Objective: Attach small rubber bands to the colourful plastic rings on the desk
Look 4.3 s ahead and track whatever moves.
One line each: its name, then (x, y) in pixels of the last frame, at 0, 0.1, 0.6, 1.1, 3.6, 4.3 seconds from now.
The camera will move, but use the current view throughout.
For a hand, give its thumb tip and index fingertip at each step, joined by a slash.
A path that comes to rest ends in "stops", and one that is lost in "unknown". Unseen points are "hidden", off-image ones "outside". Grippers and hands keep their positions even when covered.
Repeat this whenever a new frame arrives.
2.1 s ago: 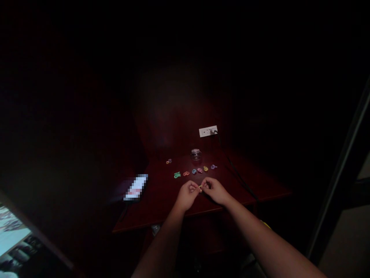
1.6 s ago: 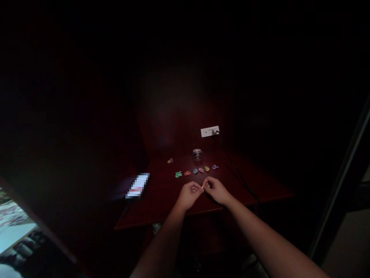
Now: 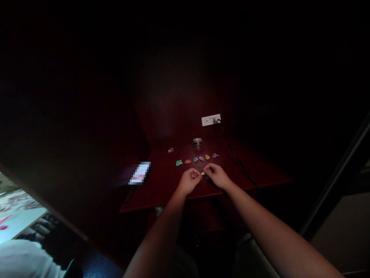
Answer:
right hand: (204, 172)/(204, 171) (204, 172)/(204, 171) (203, 173)/(203, 172) (207, 174)/(207, 174) (212, 178)/(212, 182) (205, 170)/(203, 171)

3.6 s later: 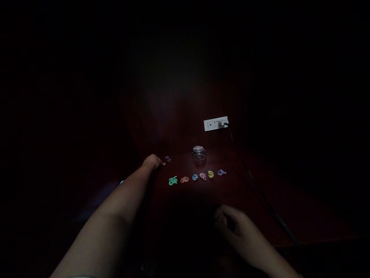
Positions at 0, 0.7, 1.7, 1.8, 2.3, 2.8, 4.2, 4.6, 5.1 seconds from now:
right hand: (219, 222)/(219, 227) (207, 205)/(205, 204) (208, 210)/(208, 208) (208, 209)/(207, 207) (208, 211)/(209, 210) (208, 213)/(207, 212) (208, 209)/(209, 211) (209, 208)/(209, 210) (211, 209)/(212, 210)

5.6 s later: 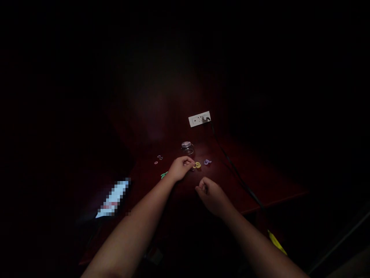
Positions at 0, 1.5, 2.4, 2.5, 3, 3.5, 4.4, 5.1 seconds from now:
yellow elastic ring: (195, 164) (204, 165) stops
pink elastic ring: (156, 163) (156, 163) (157, 161) (157, 161) (170, 156) (180, 161) (190, 167) (190, 181)
left hand: (196, 166)/(196, 166) (157, 163)/(155, 161) (159, 162)/(156, 164) (159, 161)/(157, 164) (170, 157)/(169, 158) (181, 163)/(182, 164) (189, 171)/(190, 171) (191, 182)/(191, 182)
right hand: (200, 186)/(203, 190) (207, 177)/(205, 178) (204, 167)/(206, 167) (204, 166)/(206, 166) (200, 162)/(201, 163) (212, 159)/(207, 159) (194, 168)/(194, 168) (191, 179)/(194, 181)

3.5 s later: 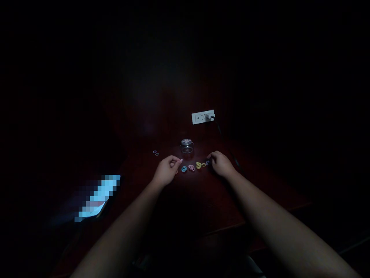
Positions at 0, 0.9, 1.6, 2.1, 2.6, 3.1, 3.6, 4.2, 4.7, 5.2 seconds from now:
pink elastic ring: (181, 161) (190, 168) (191, 184) (192, 187) stops
left hand: (182, 162)/(181, 164) (190, 172)/(190, 172) (192, 185)/(191, 184) (193, 188)/(191, 187) stops
right hand: (213, 161)/(207, 160) (196, 169)/(194, 169) (193, 181)/(194, 184) (194, 182)/(196, 186) (193, 183)/(196, 187) (192, 185)/(194, 188) (194, 182)/(195, 186) (192, 187)/(194, 187) stops

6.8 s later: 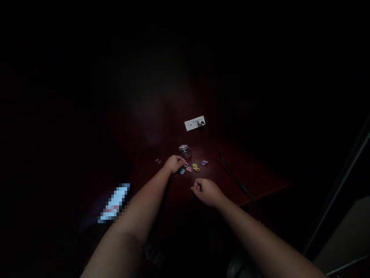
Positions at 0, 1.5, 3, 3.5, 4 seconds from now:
purple elastic ring: (159, 162) (159, 162) (197, 179) (196, 179) (198, 182)
left hand: (186, 164)/(186, 164) (153, 166)/(154, 165) (195, 184)/(191, 181) (194, 185)/(194, 184) (195, 185)/(195, 185)

